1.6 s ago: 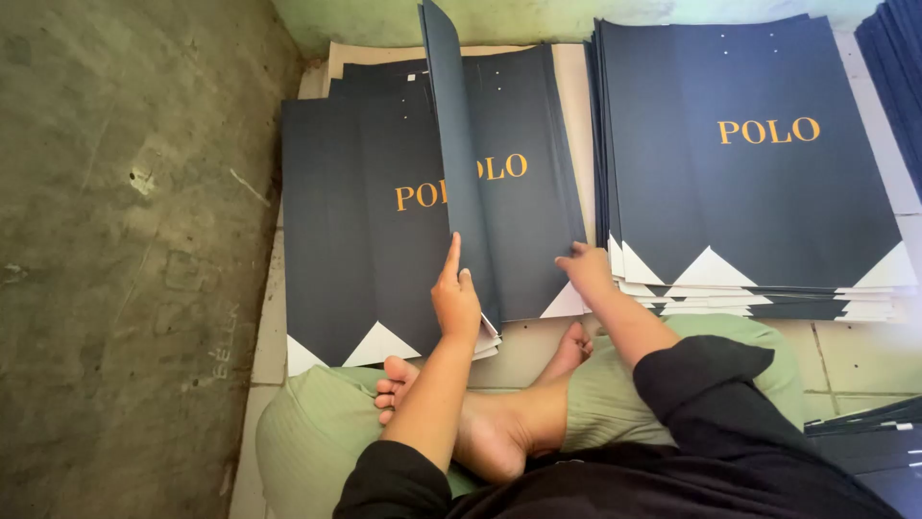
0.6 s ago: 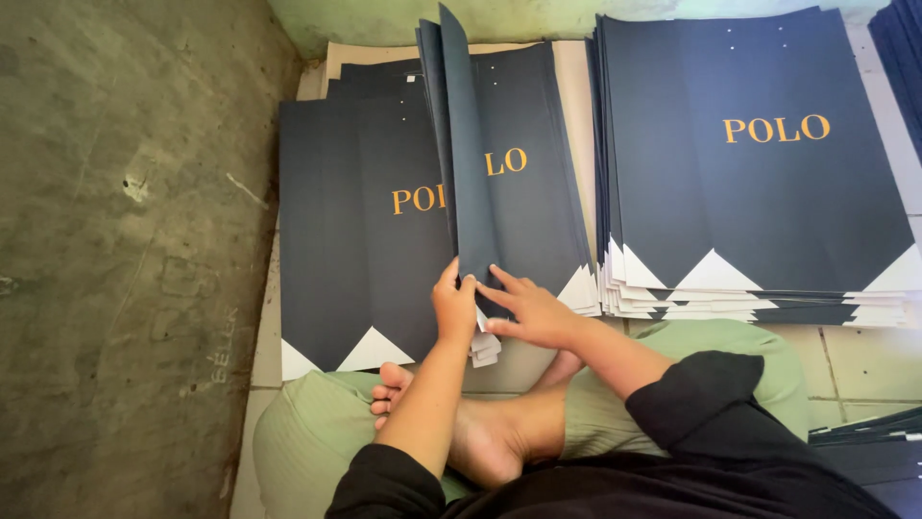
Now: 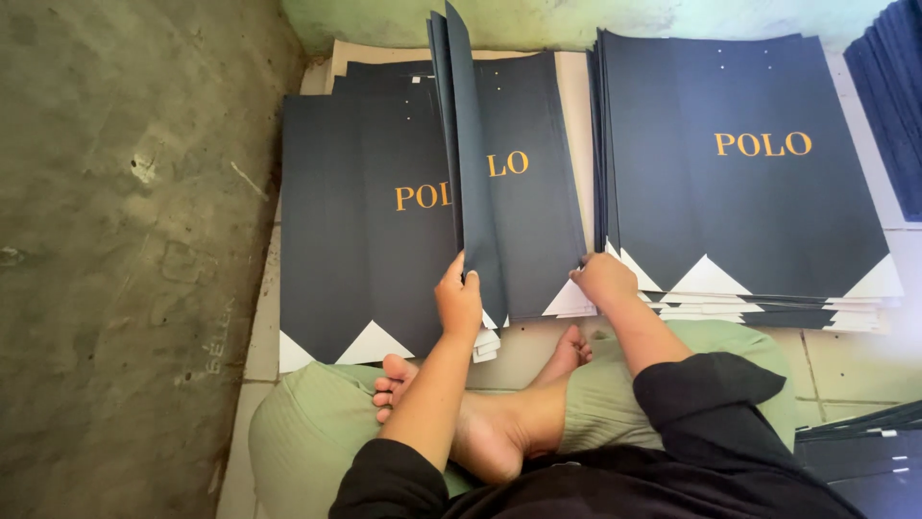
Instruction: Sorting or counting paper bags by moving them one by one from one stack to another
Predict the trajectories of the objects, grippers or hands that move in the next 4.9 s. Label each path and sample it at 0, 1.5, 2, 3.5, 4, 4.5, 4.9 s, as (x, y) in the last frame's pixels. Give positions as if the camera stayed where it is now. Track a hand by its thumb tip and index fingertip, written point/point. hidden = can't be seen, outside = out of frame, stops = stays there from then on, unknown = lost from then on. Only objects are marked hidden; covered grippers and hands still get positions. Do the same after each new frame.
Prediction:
left hand: (473, 277)/(467, 252) (468, 278)/(463, 254) (442, 280)/(432, 252) (454, 278)/(447, 251) (468, 274)/(459, 250) (455, 278)/(441, 247) (454, 278)/(441, 246)
right hand: (573, 275)/(585, 266) (492, 320)/(480, 286) (561, 274)/(577, 263) (540, 266)/(547, 280) (471, 336)/(468, 284) (565, 268)/(575, 258) (576, 267)/(583, 262)

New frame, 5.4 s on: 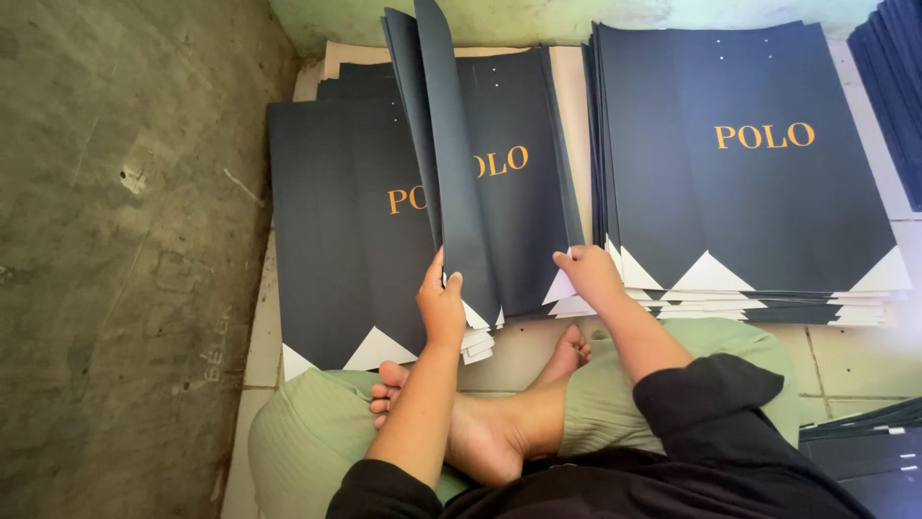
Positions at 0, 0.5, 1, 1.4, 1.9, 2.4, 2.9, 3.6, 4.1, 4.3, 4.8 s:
right hand: (560, 257)/(565, 266) (499, 291)/(492, 276) (502, 294)/(494, 273) (572, 259)/(583, 247) (554, 262)/(555, 249) (508, 285)/(505, 285) (483, 321)/(477, 297) (560, 260)/(579, 235) (548, 260)/(548, 253) (518, 273)/(517, 277) (473, 324)/(469, 290)

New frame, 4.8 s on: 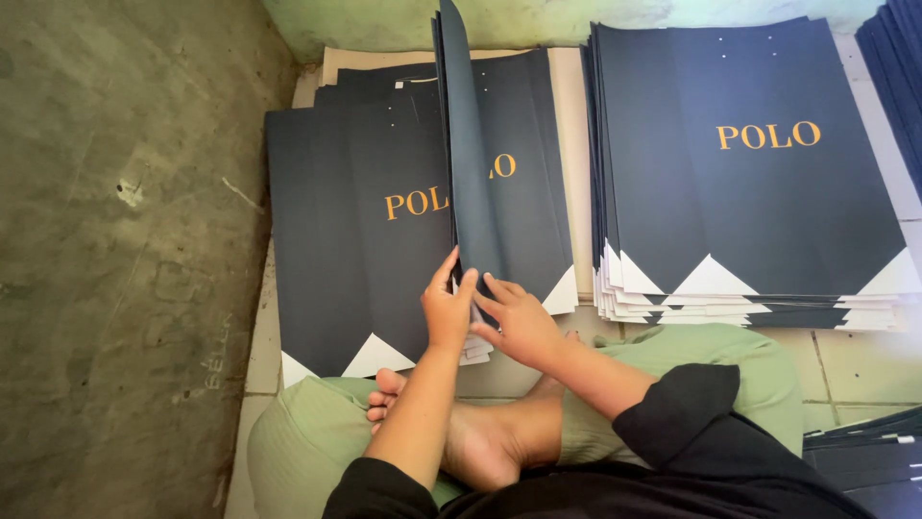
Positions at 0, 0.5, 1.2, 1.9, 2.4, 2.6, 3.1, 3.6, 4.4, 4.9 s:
bunch of navy POLO paper bags: (435, 205) (415, 197) (368, 199) (452, 231) (458, 219) (459, 198) (512, 161) (464, 96) (527, 89) (775, 154)
left hand: (470, 276)/(459, 247) (428, 296)/(405, 258) (389, 323)/(353, 287) (565, 333)/(570, 283) (541, 338)/(544, 309) (414, 263)/(385, 235) (313, 234)/(318, 210) (253, 193)/(238, 164) (455, 187)/(407, 198) (645, 194)/(630, 187)
right hand: (473, 327)/(470, 292) (536, 278)/(552, 248) (545, 253)/(567, 215) (565, 258)/(572, 237) (542, 262)/(552, 257) (553, 262)/(559, 256) (690, 257)/(684, 244) (665, 211)/(669, 189) (700, 193)/(723, 162) (901, 242)/outside

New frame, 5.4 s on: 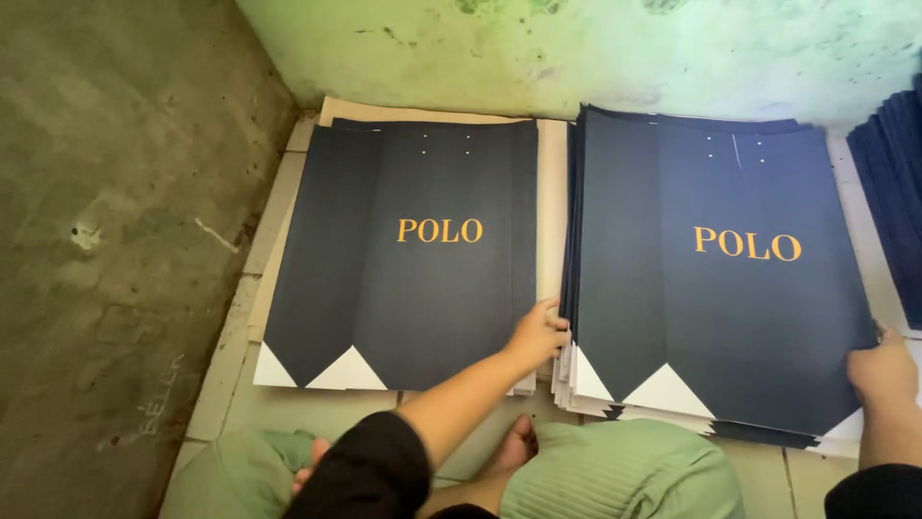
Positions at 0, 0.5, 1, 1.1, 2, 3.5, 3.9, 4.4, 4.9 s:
navy POLO paper bag: (411, 252) (411, 252) (411, 252) (409, 253) (382, 230) (360, 204) (353, 264) (345, 281) (415, 337)
left hand: (563, 340)/(559, 300) (434, 392)/(427, 361) (436, 401)/(431, 380) (441, 403)/(434, 375) (426, 368)/(431, 324) (246, 348)/(259, 334) (303, 360)/(314, 365) (337, 370)/(330, 362) (464, 428)/(458, 362)
right hand: (862, 354)/(879, 324) (567, 309)/(571, 286) (526, 337)/(534, 324) (524, 345)/(530, 331) (523, 323)/(527, 294) (551, 282)/(521, 280) (505, 310)/(511, 305) (346, 446)/(362, 360) (581, 330)/(569, 340)

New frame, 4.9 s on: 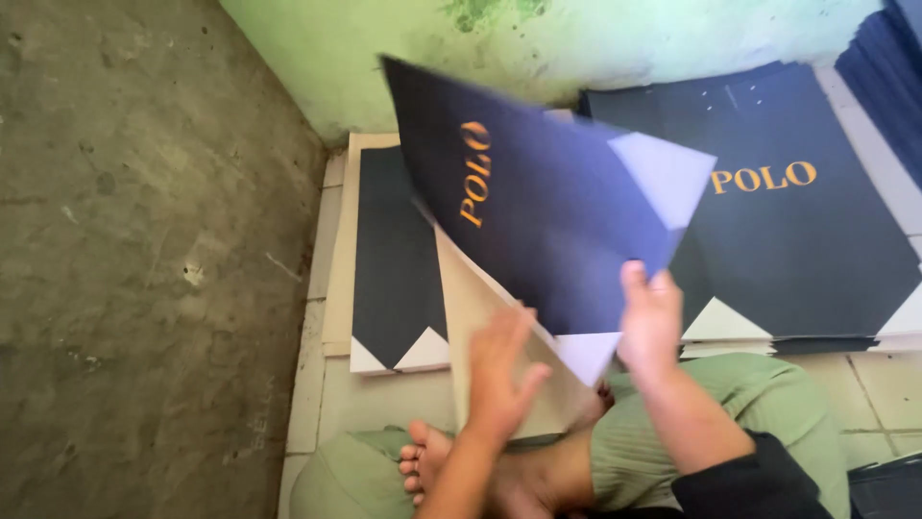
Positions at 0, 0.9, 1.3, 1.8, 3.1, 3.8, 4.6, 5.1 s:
navy POLO paper bag: (540, 238) (702, 219) (740, 208) (746, 188) (532, 322) (532, 322) (532, 322) hidden
navy POLO paper bag: (399, 252) (399, 252) (399, 252) (399, 252) (432, 252) (477, 233) (795, 132) (658, 221)
left hand: (551, 369)/(533, 313) (564, 313)/(551, 310) (652, 354)/(661, 346) (397, 344)/(380, 328) (399, 341)/(397, 340) (466, 350)/(467, 337) (390, 346)/(376, 343) (389, 344)/(373, 341)
right hand: (636, 267)/(625, 280) (800, 296)/(800, 322) (796, 307)/(797, 322) (842, 286)/(850, 272) (523, 365)/(519, 323) (674, 254)/(690, 273) outside (725, 261)/(702, 230)

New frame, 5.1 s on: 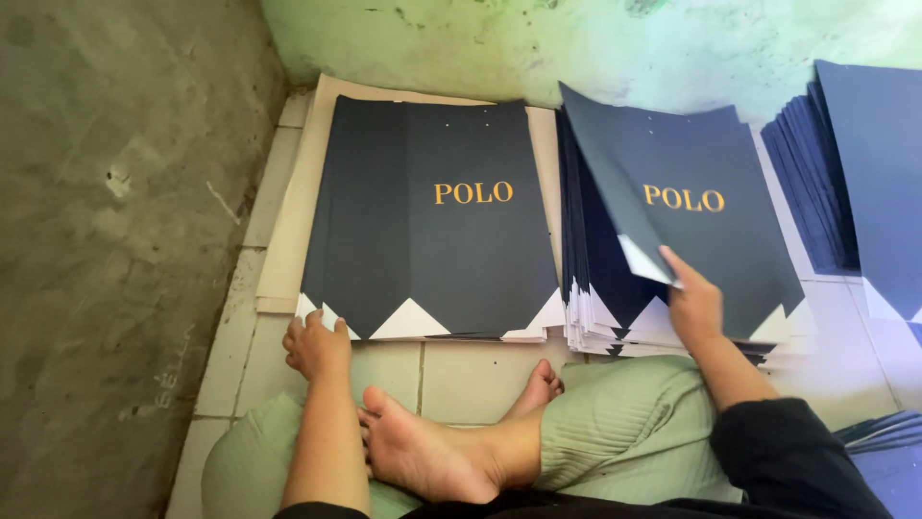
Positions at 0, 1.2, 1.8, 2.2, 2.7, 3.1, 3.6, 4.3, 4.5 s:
navy POLO paper bag: (435, 216) (437, 218) (448, 205) (512, 191) (689, 210) (682, 215) (694, 212) stops
left hand: (341, 319)/(322, 314) (352, 319)/(323, 316) (341, 329)/(331, 318) (335, 316)/(331, 318) (320, 327)/(291, 317) (316, 315)/(302, 308) (346, 304)/(355, 309) (345, 305)/(341, 325) (344, 312)/(338, 332)
right hand: (679, 279)/(665, 248) (494, 356)/(490, 303) (497, 287)/(466, 308) (571, 240)/(574, 251) (748, 304)/(752, 292) (712, 300)/(714, 301) (617, 305)/(606, 296) (530, 323)/(547, 307) (536, 311)/(545, 306)

